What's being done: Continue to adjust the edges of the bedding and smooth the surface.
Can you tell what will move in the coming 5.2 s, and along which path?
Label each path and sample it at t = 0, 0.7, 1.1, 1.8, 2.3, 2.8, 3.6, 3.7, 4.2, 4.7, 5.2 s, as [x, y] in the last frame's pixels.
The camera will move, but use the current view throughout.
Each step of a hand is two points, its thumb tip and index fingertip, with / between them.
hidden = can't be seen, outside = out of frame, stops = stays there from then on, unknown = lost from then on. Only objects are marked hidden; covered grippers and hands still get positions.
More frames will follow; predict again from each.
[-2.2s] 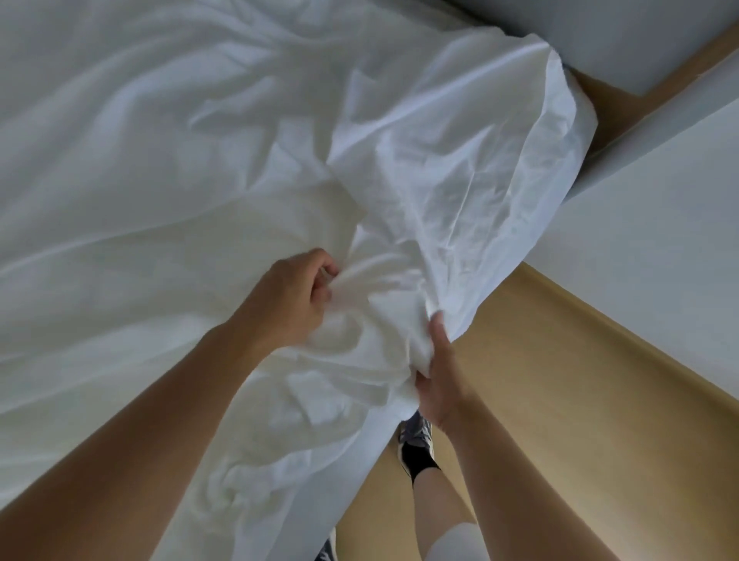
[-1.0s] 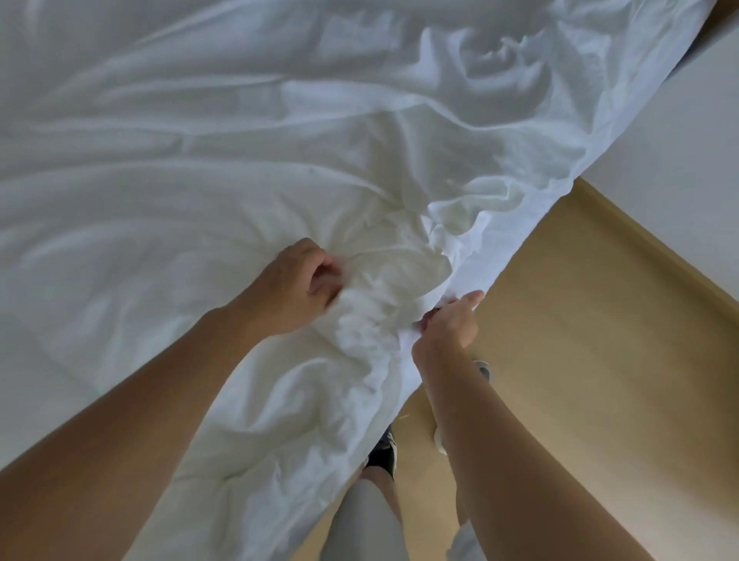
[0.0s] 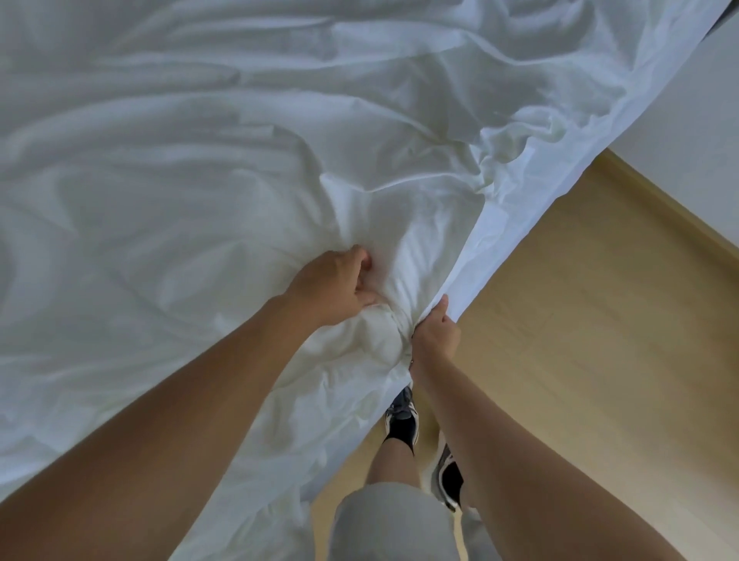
white duvet cover: [300, 174] [281, 269] [233, 328] [171, 384] [143, 405] [170, 409] [200, 395] [212, 382] [230, 383] [219, 414] [231, 402]
white quilted duvet insert: hidden outside outside outside outside [15, 546] [23, 518] [33, 510] [61, 533] outside outside
left hand: [373, 297]/[364, 269] [322, 370]/[311, 383] [242, 461]/[215, 447] [149, 512]/[161, 496] [193, 555]/[225, 536] [205, 560]/[218, 556] outside outside outside/[264, 529] outside/[291, 509] outside/[273, 540]
right hand: [445, 296]/[418, 321] [367, 385]/[368, 429] [276, 485]/[284, 496] [287, 554]/[310, 539] [288, 529]/[290, 544] [277, 440]/[288, 444] [323, 441]/[313, 441] [314, 450]/[305, 451] [352, 437]/[362, 453] [317, 450]/[330, 433] [341, 409]/[337, 412]

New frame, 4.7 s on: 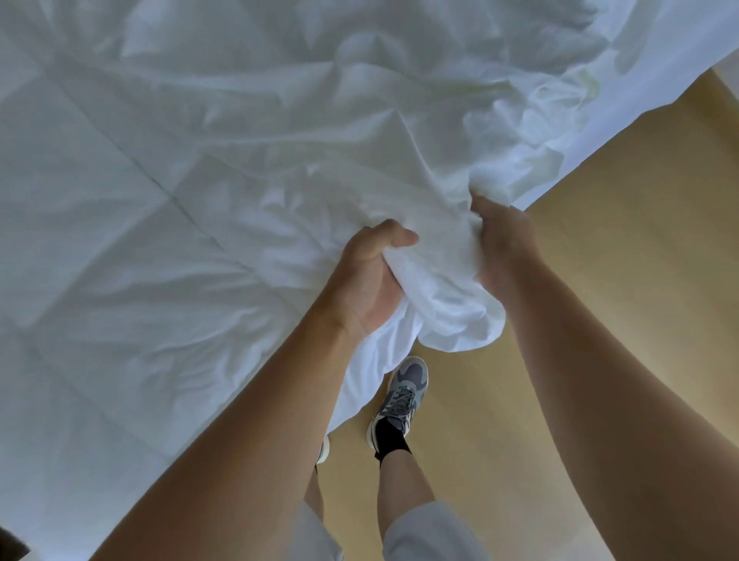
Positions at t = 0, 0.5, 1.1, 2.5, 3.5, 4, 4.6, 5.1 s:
white duvet cover: [381, 104] [379, 119] [310, 131] [204, 129] [179, 139] [135, 47] outside outside
left hand: [422, 245]/[439, 220] [362, 291]/[374, 302] [149, 286]/[175, 286] [31, 198]/[72, 202] [116, 219]/[137, 216] [29, 73]/[49, 74] outside outside
right hand: [455, 194]/[455, 200] [480, 166]/[468, 178] [473, 236]/[477, 263] [156, 337]/[152, 319] [159, 284]/[184, 294] [152, 287]/[177, 291] outside outside

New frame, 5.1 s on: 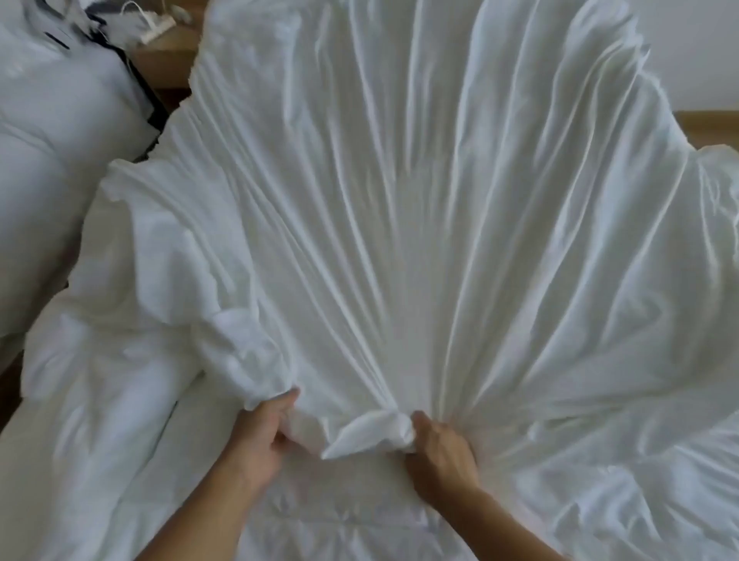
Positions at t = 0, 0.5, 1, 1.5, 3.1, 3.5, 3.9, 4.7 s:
white duvet cover: [416, 243] [342, 226] [309, 231] [290, 247] [206, 221] [154, 243] [148, 250] [215, 235]
white quilted duvet insert: [277, 509] [277, 509] [277, 509] [277, 509] hidden [143, 511] [149, 482] [200, 456]
left hand: [304, 390]/[302, 388] [260, 376]/[279, 372] [253, 279]/[261, 284] [203, 317]/[214, 315] unknown
right hand: [415, 447]/[408, 432] [320, 395]/[312, 340] [269, 429]/[307, 389] [245, 427]/[253, 387] [179, 278]/[198, 279] [80, 323]/[141, 317] [83, 305]/[147, 319] [191, 250]/[207, 251]

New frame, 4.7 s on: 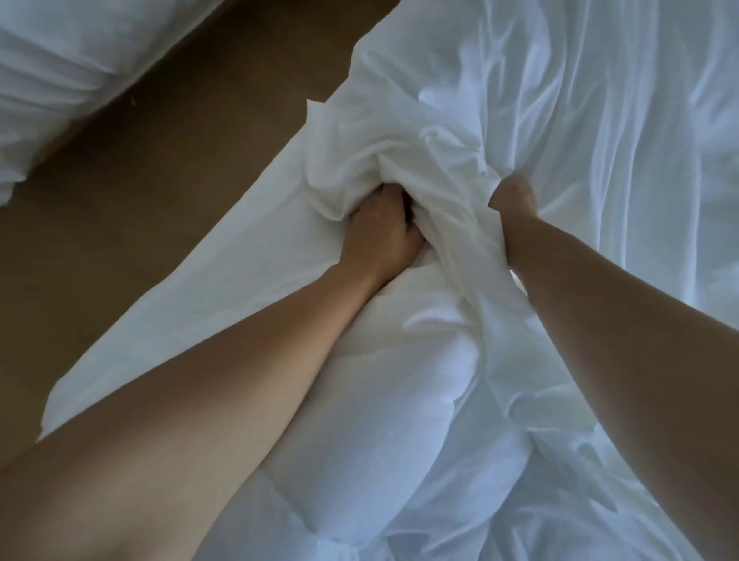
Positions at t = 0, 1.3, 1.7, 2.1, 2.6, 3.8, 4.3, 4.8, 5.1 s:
white duvet cover: [554, 185] [467, 190] [411, 216] [403, 242] [482, 283] [449, 240] [425, 219] [446, 234] [422, 191]
white quilted duvet insert: [358, 416] [280, 511] stops
left hand: [424, 209]/[409, 191] [242, 327]/[250, 320] [144, 357]/[123, 355] [112, 330]/[78, 314] [170, 367]/[172, 323] [240, 207]/[240, 204] [219, 173]/[218, 162] [286, 107]/[282, 121] [255, 93]/[259, 102]
right hand: [504, 185]/[504, 188] [335, 230]/[378, 238] [299, 194]/[382, 199] [280, 153]/[322, 185] [458, 389]/[474, 414] [267, 196]/[307, 226] [247, 206]/[317, 220] [294, 199]/[330, 237] [320, 122]/[342, 166]

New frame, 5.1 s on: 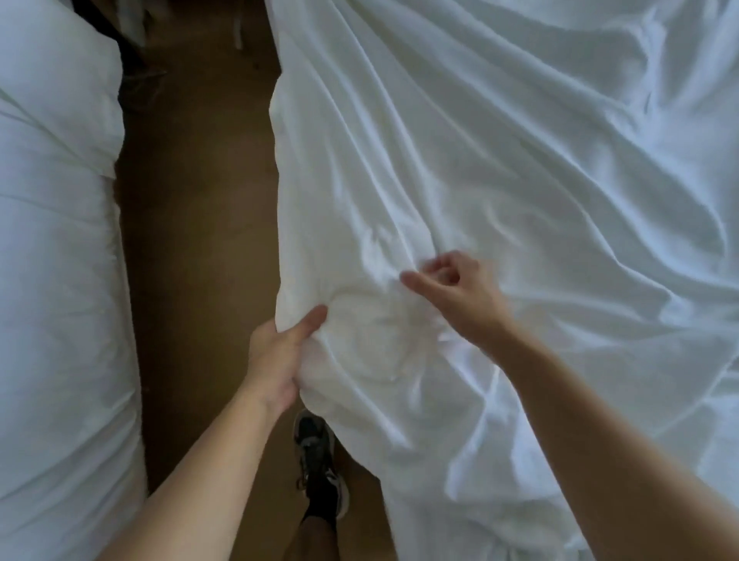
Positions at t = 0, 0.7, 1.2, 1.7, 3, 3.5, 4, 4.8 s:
white duvet cover: [508, 243] [424, 243] [431, 265] [411, 228] [426, 293] [500, 335] [548, 332] [532, 378]
left hand: [333, 309]/[321, 307] [294, 256]/[314, 260] [283, 275]/[296, 286] [293, 234]/[322, 259] [299, 367]/[308, 340] [357, 487]/[370, 495] [407, 517]/[409, 516] [447, 540]/[457, 496]
right hand: [396, 278]/[424, 282] [377, 198]/[414, 249] [341, 171]/[403, 154] [393, 212]/[426, 255] [337, 450]/[381, 401] [399, 511]/[444, 543] [517, 545]/[535, 556] [454, 527]/[467, 482]

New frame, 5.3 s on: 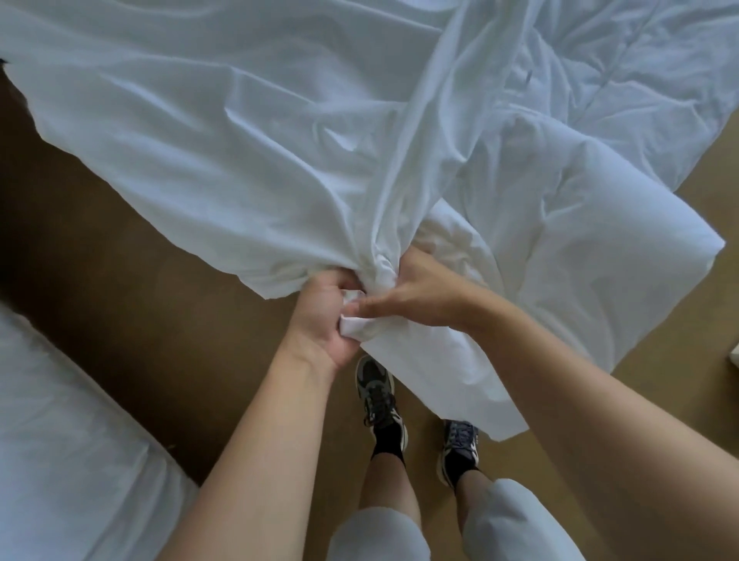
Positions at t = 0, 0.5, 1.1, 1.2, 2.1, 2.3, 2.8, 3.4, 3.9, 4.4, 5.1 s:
white duvet cover: [312, 139] [301, 140] [311, 131] [313, 129] [177, 6] outside outside outside outside outside outside
left hand: [371, 271]/[396, 263] [194, 193]/[226, 210] [228, 248]/[214, 238] [242, 263]/[232, 247] [149, 171]/[166, 183] [54, 91]/[91, 113] [1, 52]/[32, 74] outside outside outside outside
right hand: [347, 308]/[344, 263] [369, 269]/[362, 256] [477, 260]/[477, 265] [493, 267]/[512, 271] [159, 143]/[202, 139] outside outside outside outside outside outside

